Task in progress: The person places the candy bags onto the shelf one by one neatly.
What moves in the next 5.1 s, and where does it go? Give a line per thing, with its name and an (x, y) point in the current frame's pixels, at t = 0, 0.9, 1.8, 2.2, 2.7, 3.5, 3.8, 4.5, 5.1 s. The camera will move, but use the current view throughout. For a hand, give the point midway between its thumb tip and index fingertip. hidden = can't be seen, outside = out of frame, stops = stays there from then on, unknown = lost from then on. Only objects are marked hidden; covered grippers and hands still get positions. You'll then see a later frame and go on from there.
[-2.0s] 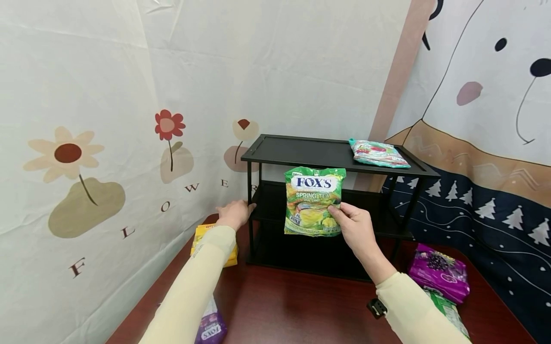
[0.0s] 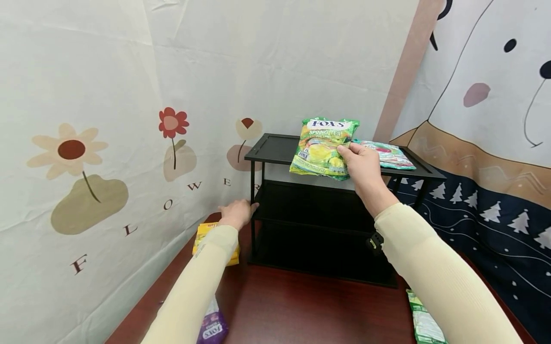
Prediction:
right hand: (331, 146) (334, 139) (312, 165) (317, 166) (310, 167) (305, 170) (305, 173) (309, 175) (311, 173)

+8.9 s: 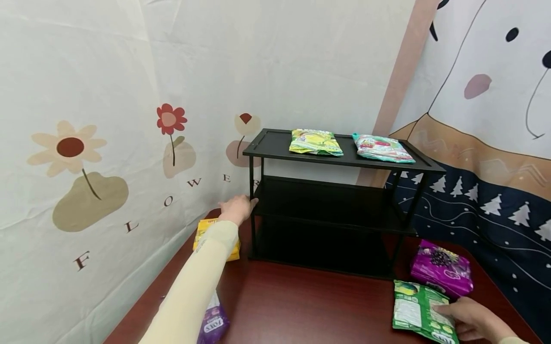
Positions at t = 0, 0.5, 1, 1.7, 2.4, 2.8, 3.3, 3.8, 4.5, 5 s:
green Fox's candy bag: hidden (411, 307) (410, 299) (367, 304) (366, 305) (366, 305) (366, 309) (366, 312) (364, 312) (360, 310)

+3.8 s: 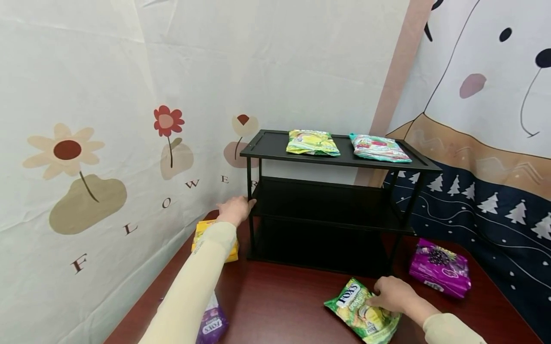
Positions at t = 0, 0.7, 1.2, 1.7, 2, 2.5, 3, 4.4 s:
green Fox's candy bag: (364, 312) (363, 312) (358, 310) (354, 307) (350, 300) (347, 280) (347, 268) (366, 217)
right hand: (365, 302) (371, 304) (365, 306) (363, 301) (358, 291) (356, 278) (356, 266) (378, 217)

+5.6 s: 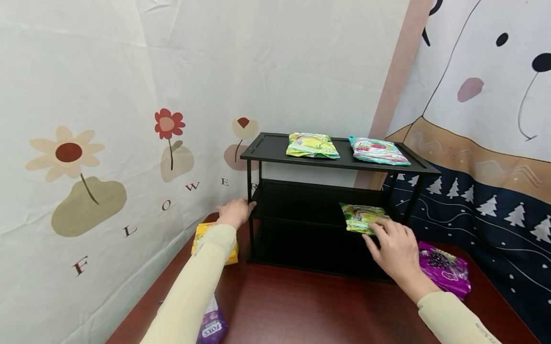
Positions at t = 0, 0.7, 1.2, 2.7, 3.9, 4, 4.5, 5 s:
green Fox's candy bag: (366, 218) (368, 217) (367, 213) (363, 207) stops
right hand: (361, 230) (361, 233) (355, 231) (348, 231) (386, 218) (390, 218) (410, 213) (402, 211)

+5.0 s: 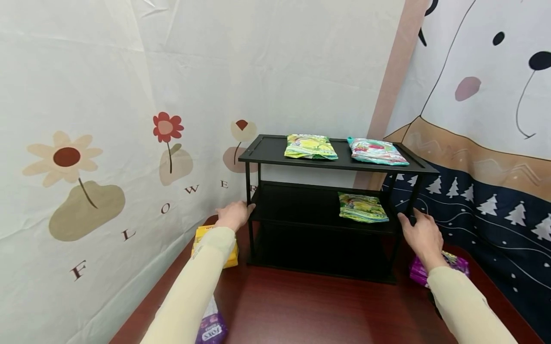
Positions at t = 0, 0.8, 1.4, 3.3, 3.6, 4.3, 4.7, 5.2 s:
purple Fox's candy bag: (211, 323) (211, 323) (211, 323) hidden (232, 309) (246, 279) (252, 277) (277, 301)
right hand: (401, 211) (394, 221) stops

